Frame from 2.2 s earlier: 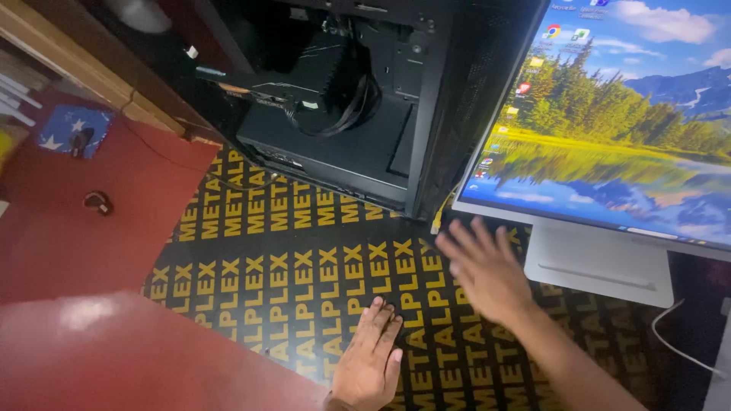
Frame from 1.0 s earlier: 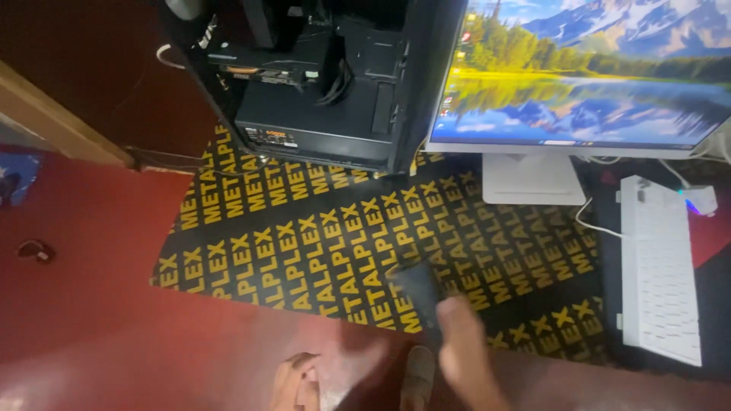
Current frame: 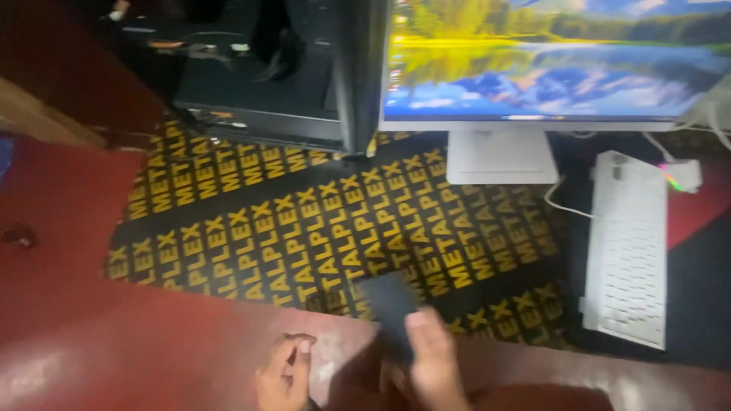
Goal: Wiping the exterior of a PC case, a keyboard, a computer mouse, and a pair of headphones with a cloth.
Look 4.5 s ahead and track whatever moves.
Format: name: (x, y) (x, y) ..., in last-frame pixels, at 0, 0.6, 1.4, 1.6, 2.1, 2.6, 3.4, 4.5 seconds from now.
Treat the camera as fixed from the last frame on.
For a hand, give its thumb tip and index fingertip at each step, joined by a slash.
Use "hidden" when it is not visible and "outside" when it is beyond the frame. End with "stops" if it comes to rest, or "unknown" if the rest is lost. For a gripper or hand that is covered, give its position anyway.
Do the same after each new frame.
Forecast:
black cloth: (391, 308) (450, 259) (285, 297) (406, 258) (368, 197) (172, 255) (352, 169) (107, 231)
left hand: (308, 342)/(313, 340) (348, 369)/(347, 368) (168, 370)/(181, 371) (207, 354)/(218, 352) (218, 333)/(233, 321) (179, 300)/(192, 295) (208, 316)/(218, 305) (88, 319)/(109, 310)
right hand: (414, 324)/(411, 319) (436, 292)/(443, 264) (305, 321)/(307, 308) (395, 280)/(412, 264) (355, 221)/(368, 194) (195, 246)/(199, 247) (332, 176)/(354, 162) (113, 241)/(131, 234)

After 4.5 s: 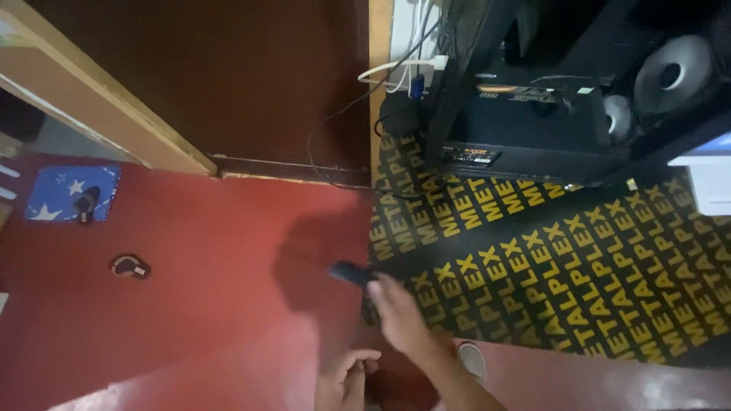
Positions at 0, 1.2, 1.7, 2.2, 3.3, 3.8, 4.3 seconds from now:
black cloth: (354, 275) (512, 271) (317, 323) (561, 218) (398, 208) (318, 171) (340, 170)
thin black cable: (348, 187) (348, 187) hidden hidden (362, 227) (335, 230) (341, 227)
left hand: (352, 368)/(372, 357) (339, 368)/(339, 377) (313, 355)/(305, 373) (367, 246)/(364, 242) (347, 183)/(345, 183) (318, 178)/(319, 175) (327, 178)/(337, 170)
right hand: (376, 286)/(372, 275) (516, 305)/(527, 284) (346, 316)/(346, 308) (557, 243)/(551, 243) (375, 221)/(397, 200) (320, 195)/(334, 170) (329, 206)/(335, 198)

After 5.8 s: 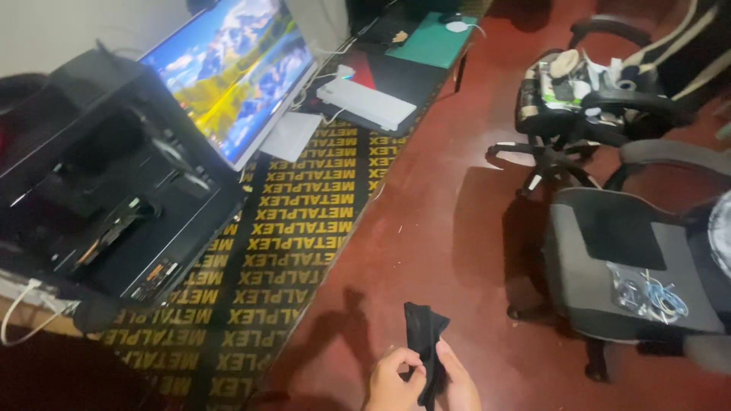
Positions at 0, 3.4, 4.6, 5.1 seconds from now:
black cloth: (425, 340) hidden (335, 55) (337, 65)
white keyboard: (365, 104) (366, 73) (360, 43) (357, 40)
left hand: (419, 367)/(413, 362) (368, 127)/(372, 131) (373, 107)/(364, 105) (371, 104)/(363, 102)

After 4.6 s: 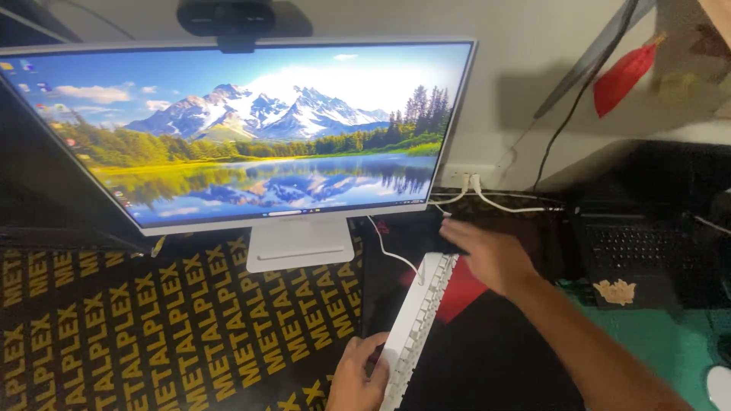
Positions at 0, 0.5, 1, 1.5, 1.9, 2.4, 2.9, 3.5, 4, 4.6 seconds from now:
black cloth: (445, 234) (443, 239) (460, 211) (411, 304) (372, 399) outside (506, 388) (464, 261) (435, 354) (449, 265)
white keyboard: (416, 329) (416, 317) (420, 312) (408, 314) (409, 304) (393, 305) (406, 312) (379, 339) (388, 344) (376, 342)
left hand: (382, 361)/(387, 333) (381, 358)/(386, 333) (379, 360)/(383, 334) (347, 334)/(382, 344) (334, 319)/(365, 325) (354, 324)/(362, 323) (363, 323)/(380, 331) (336, 347)/(354, 357) (350, 350)/(361, 341) (335, 350)/(357, 343)
right hand: (471, 257)/(442, 230) (469, 261)/(440, 240) (492, 235)/(468, 210) (431, 343)/(399, 308) outside/(370, 385) outside (512, 381)/(504, 379) (460, 271)/(463, 273) (432, 366)/(442, 354) (442, 273)/(449, 271)

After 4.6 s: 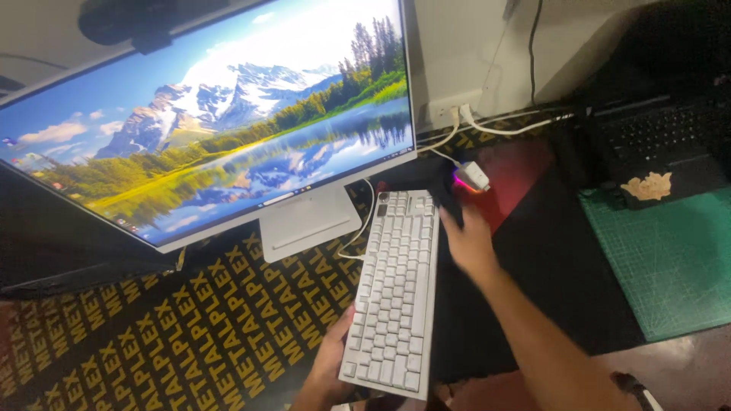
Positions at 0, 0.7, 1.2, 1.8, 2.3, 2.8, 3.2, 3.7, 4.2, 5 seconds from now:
black cloth: (448, 203) (445, 246) (443, 280) (430, 294) (415, 311) (382, 205) (353, 374) (390, 295) (382, 352) (411, 220)
white keyboard: (392, 292) (383, 269) (387, 279) (386, 288) (371, 290) (375, 308) (366, 292) (377, 305) (365, 311) (375, 307)
left hand: (353, 308)/(375, 297) (348, 301)/(374, 297) (350, 305)/(373, 301) (401, 300)/(348, 258) (372, 295)/(352, 261) (332, 304)/(388, 306) (320, 299)/(369, 296) (331, 305)/(370, 306) (317, 298)/(361, 292) (334, 315)/(380, 316)

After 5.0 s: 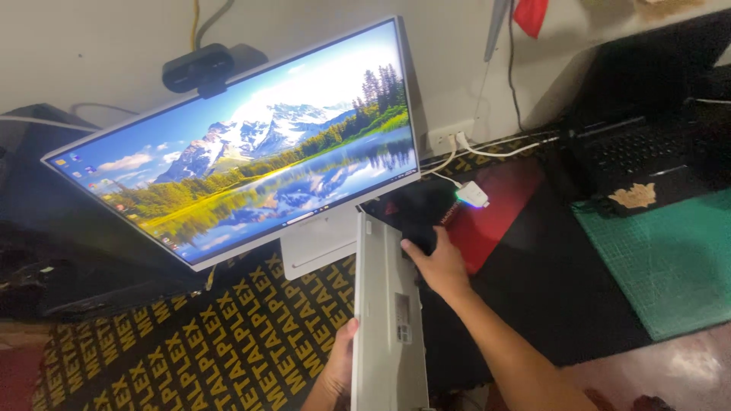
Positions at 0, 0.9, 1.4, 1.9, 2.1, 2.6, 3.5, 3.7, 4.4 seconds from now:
black cloth: (418, 232) (441, 321) (409, 314) (406, 300) (411, 268) hidden hidden hidden hidden
white keyboard: (388, 317) (332, 321) (316, 331) stops
white monitor: (257, 151) (257, 151) (257, 151) (257, 151) (257, 151) (282, 145) (299, 147) (299, 147) (315, 148)
left hand: (351, 319)/(394, 323) (320, 375)/(326, 277) (305, 376)/(316, 300) (298, 367)/(303, 295) (291, 304)/(283, 278) (294, 273)/(291, 262) (285, 278)/(297, 262) (284, 278)/(296, 258) (292, 271)/(284, 259)
right hand: (410, 241)/(430, 231) (439, 293)/(424, 307) (405, 311)/(408, 313) (401, 295)/(426, 292) (403, 256)/(416, 269) (357, 251)/(350, 237) (355, 251)/(358, 239) (355, 251)/(359, 239) unknown

